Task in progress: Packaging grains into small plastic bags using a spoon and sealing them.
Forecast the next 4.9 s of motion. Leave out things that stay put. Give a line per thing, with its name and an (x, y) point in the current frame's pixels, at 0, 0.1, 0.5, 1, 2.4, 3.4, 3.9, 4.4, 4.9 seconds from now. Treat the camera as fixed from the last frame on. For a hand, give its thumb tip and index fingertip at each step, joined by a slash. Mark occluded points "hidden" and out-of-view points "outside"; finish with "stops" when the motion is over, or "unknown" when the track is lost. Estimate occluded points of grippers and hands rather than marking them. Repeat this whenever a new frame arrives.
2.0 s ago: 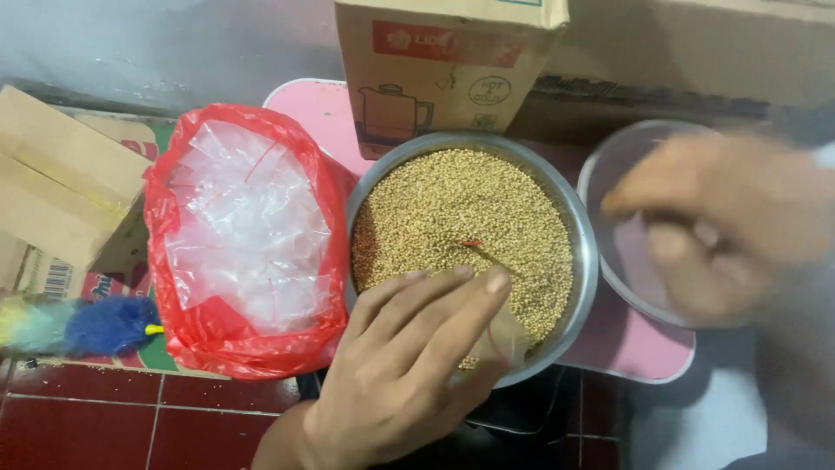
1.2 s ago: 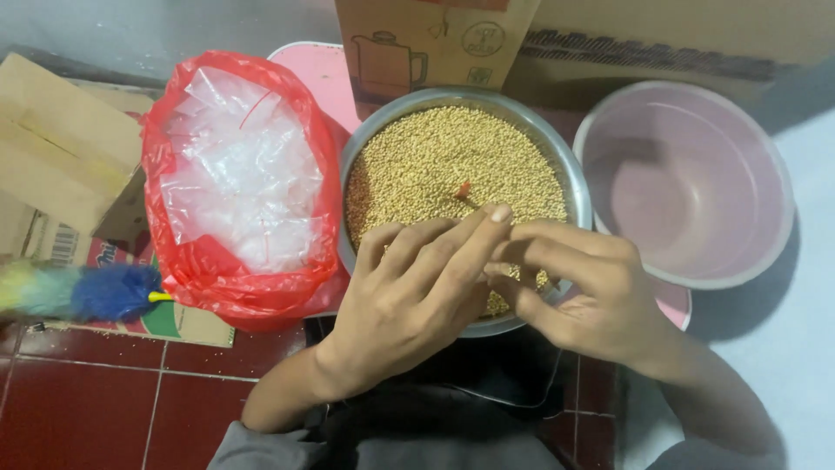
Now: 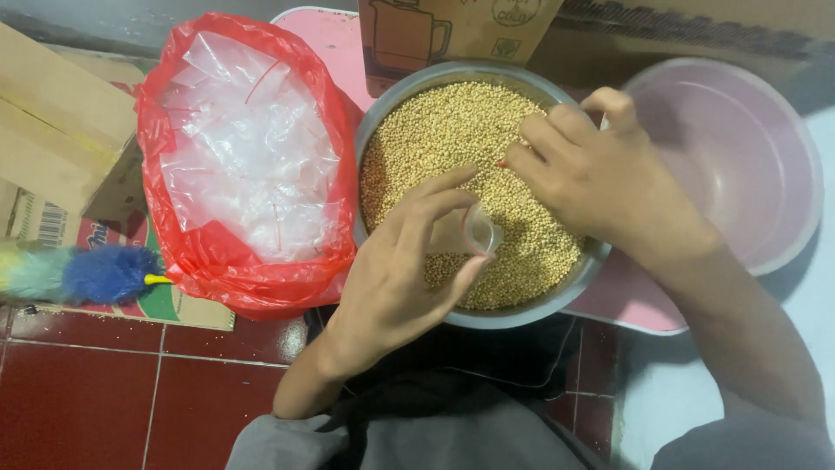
red plastic spoon: (504, 163) (522, 159) (573, 148) (595, 146) (591, 183) (582, 186) (564, 190) (559, 190) (579, 186)
small clear zip bag: (465, 231) (465, 220) (477, 207) (480, 204) (480, 202) (471, 201) (472, 201) (467, 208) (467, 210)
left hand: (484, 259)/(466, 192) (485, 248)/(467, 182) (495, 235)/(485, 172) (495, 238)/(489, 172) (500, 227)/(479, 158) (493, 226)/(470, 153) (492, 226)/(468, 149) (492, 225)/(460, 140) (498, 222)/(461, 143)
right hand: (524, 143)/(523, 144) (550, 134)/(550, 129) (623, 136)/(622, 129) (670, 131)/(673, 138) (643, 164)/(672, 178) (634, 180)/(671, 154) (630, 195)/(666, 215) (601, 187)/(619, 161) (612, 197)/(659, 173)

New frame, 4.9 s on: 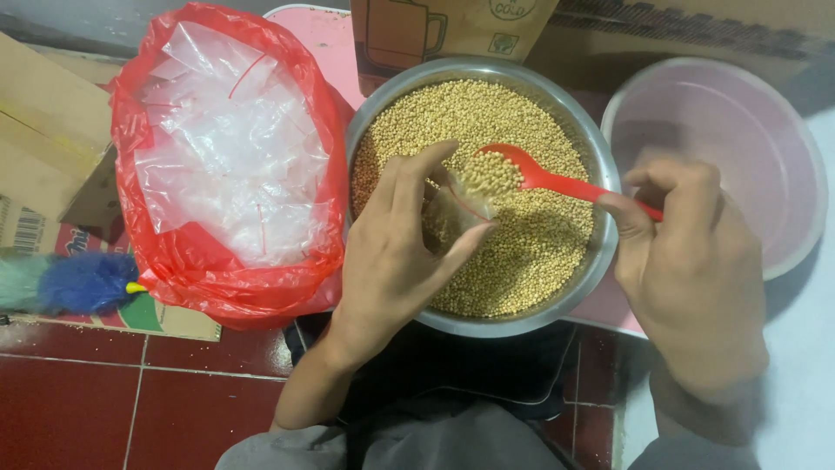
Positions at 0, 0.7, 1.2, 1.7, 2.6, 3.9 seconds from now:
red plastic spoon: (569, 187) (533, 190) (565, 190) (552, 186) (568, 172) (531, 191)
small clear zip bag: (455, 211) (456, 205) (456, 208) (459, 208) (467, 208) (487, 210)
left hand: (487, 224)/(448, 142) (480, 226)/(429, 136) (481, 227)/(434, 139) (483, 228)/(438, 140) (487, 231)/(450, 147) (468, 214)/(462, 168)
right hand: (602, 197)/(649, 173) (580, 199)/(570, 184) (613, 216)/(625, 197) (617, 229)/(623, 202) (624, 215)/(623, 187) (511, 215)/(516, 209)

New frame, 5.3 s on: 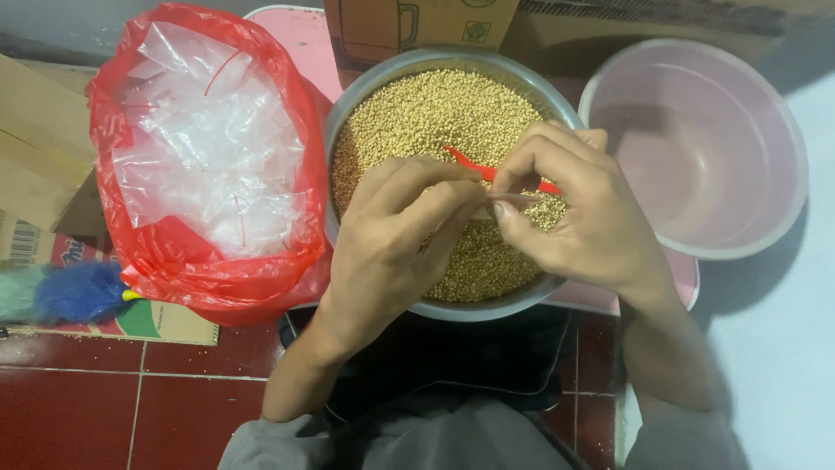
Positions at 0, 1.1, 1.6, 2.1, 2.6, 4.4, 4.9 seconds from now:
small clear zip bag: (500, 206) (504, 212) (674, 114) (620, 126) (621, 135) stops
left hand: (475, 206)/(479, 193) (470, 226)/(469, 206) (364, 213)/(295, 138) (289, 173)/(266, 109) (246, 149)/(247, 86) (514, 238)/(507, 170) (531, 232)/(516, 172)
right hand: (499, 212)/(498, 197) (535, 242)/(535, 176) (699, 118)/(777, 33) (638, 172)/(623, 133) (699, 135)/(689, 91) (631, 229)/(657, 190) unknown

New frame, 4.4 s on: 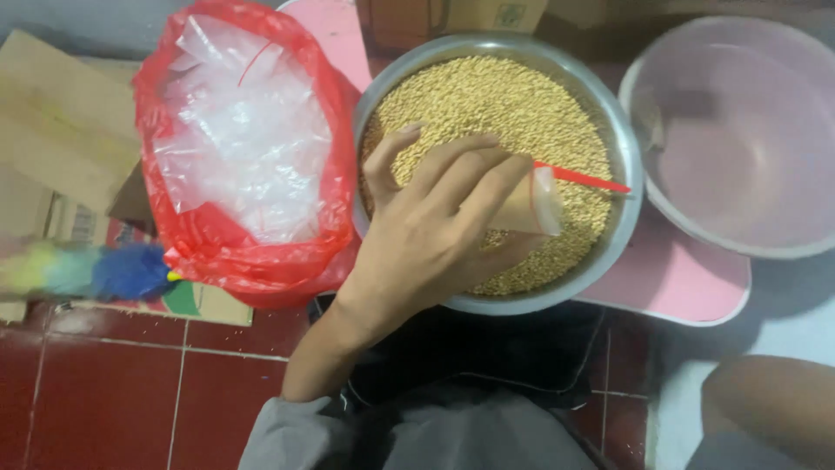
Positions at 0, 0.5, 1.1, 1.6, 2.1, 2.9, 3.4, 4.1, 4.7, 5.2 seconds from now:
red plastic spoon: (568, 175) (568, 175) (568, 175) (568, 175) (506, 139) (571, 120) (534, 137) (541, 137) (540, 120) (563, 106)
small clear zip bag: (524, 205) (530, 213) (515, 198) (503, 198) (467, 159) (463, 157) (456, 158) (457, 156) (452, 159) (451, 154)
left hand: (531, 233)/(523, 163) (548, 226)/(532, 165) (535, 216)/(516, 152) (527, 207)/(513, 143) (478, 187)/(463, 117) (479, 180)/(450, 115) (472, 176)/(445, 114) (473, 176)/(444, 118) (473, 172)/(436, 117) (473, 174)/(434, 117)

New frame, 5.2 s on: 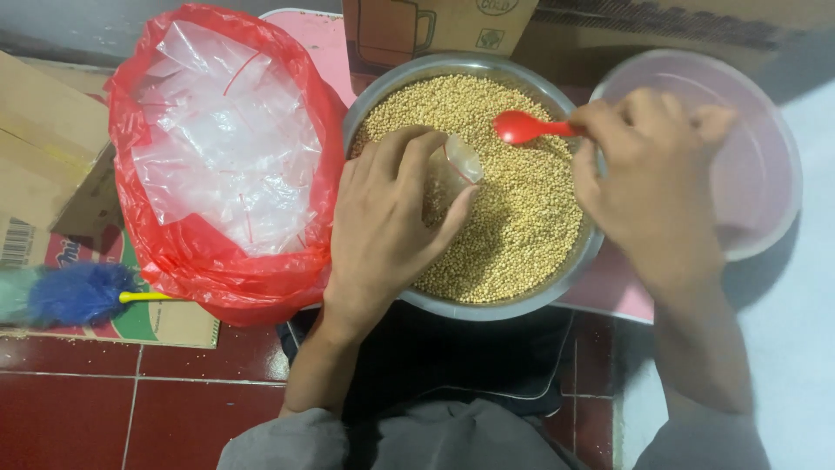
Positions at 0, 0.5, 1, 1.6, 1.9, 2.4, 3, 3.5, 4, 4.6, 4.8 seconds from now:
red plastic spoon: (555, 128) (562, 129) (553, 124) (573, 136) (570, 136) (539, 159) (561, 143) (517, 168) (506, 162) stops
small clear zip bag: (451, 168) (455, 170) (453, 169) (454, 170) (458, 172) (462, 180) (463, 175) (463, 176) (472, 177) (482, 179) (462, 168)
left hand: (472, 188)/(437, 133) (474, 189)/(441, 134) (473, 186)/(436, 133) (472, 190)/(438, 133) (474, 191)/(440, 135) (478, 200)/(451, 135) (479, 196)/(449, 139) (481, 197)/(448, 141) (488, 201)/(459, 150) (498, 210)/(468, 137) (478, 196)/(458, 139)
right hand: (587, 135)/(568, 115) (585, 141)/(569, 124) (596, 142)/(574, 123) (597, 156)/(575, 131) (628, 168)/(601, 134) (586, 170)/(548, 149) (617, 176)/(592, 139) (540, 172)/(519, 154) (496, 188)/(499, 186) (514, 193)/(507, 189) (543, 169)/(536, 154)

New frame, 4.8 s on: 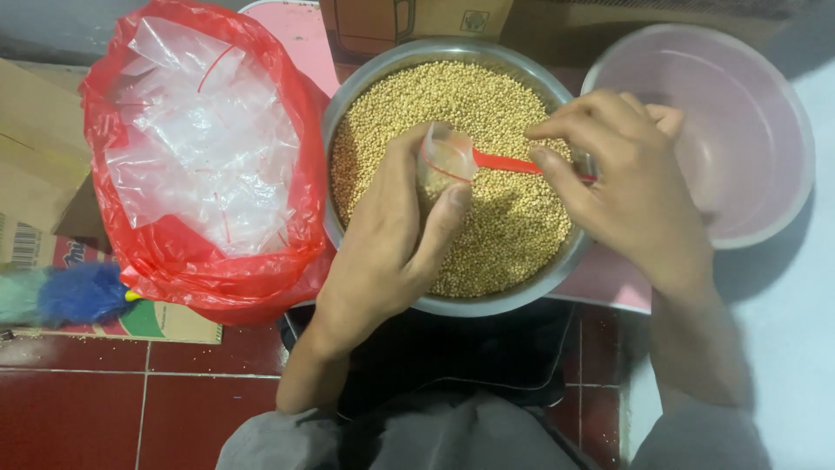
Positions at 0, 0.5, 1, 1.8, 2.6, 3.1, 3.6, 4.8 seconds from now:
red plastic spoon: (511, 164) (497, 149) (519, 146) (526, 149) (498, 167) stops
small clear zip bag: (445, 163) (438, 185) (444, 192) (436, 180) (460, 193) (492, 213) (498, 219) (515, 280)
left hand: (461, 193)/(440, 133) (477, 212)/(440, 153) (486, 216)/(444, 158) (479, 193)/(426, 149) (508, 268)/(458, 154) (467, 204)/(463, 192) (495, 217)/(482, 183) (480, 280)/(483, 280)
right hand: (534, 159)/(527, 144) (518, 150)/(513, 144) (547, 146)/(537, 138) (590, 157)/(575, 144) (481, 204)/(481, 192) (513, 197)/(531, 201) (518, 202)/(534, 209) (533, 271)/(543, 279)

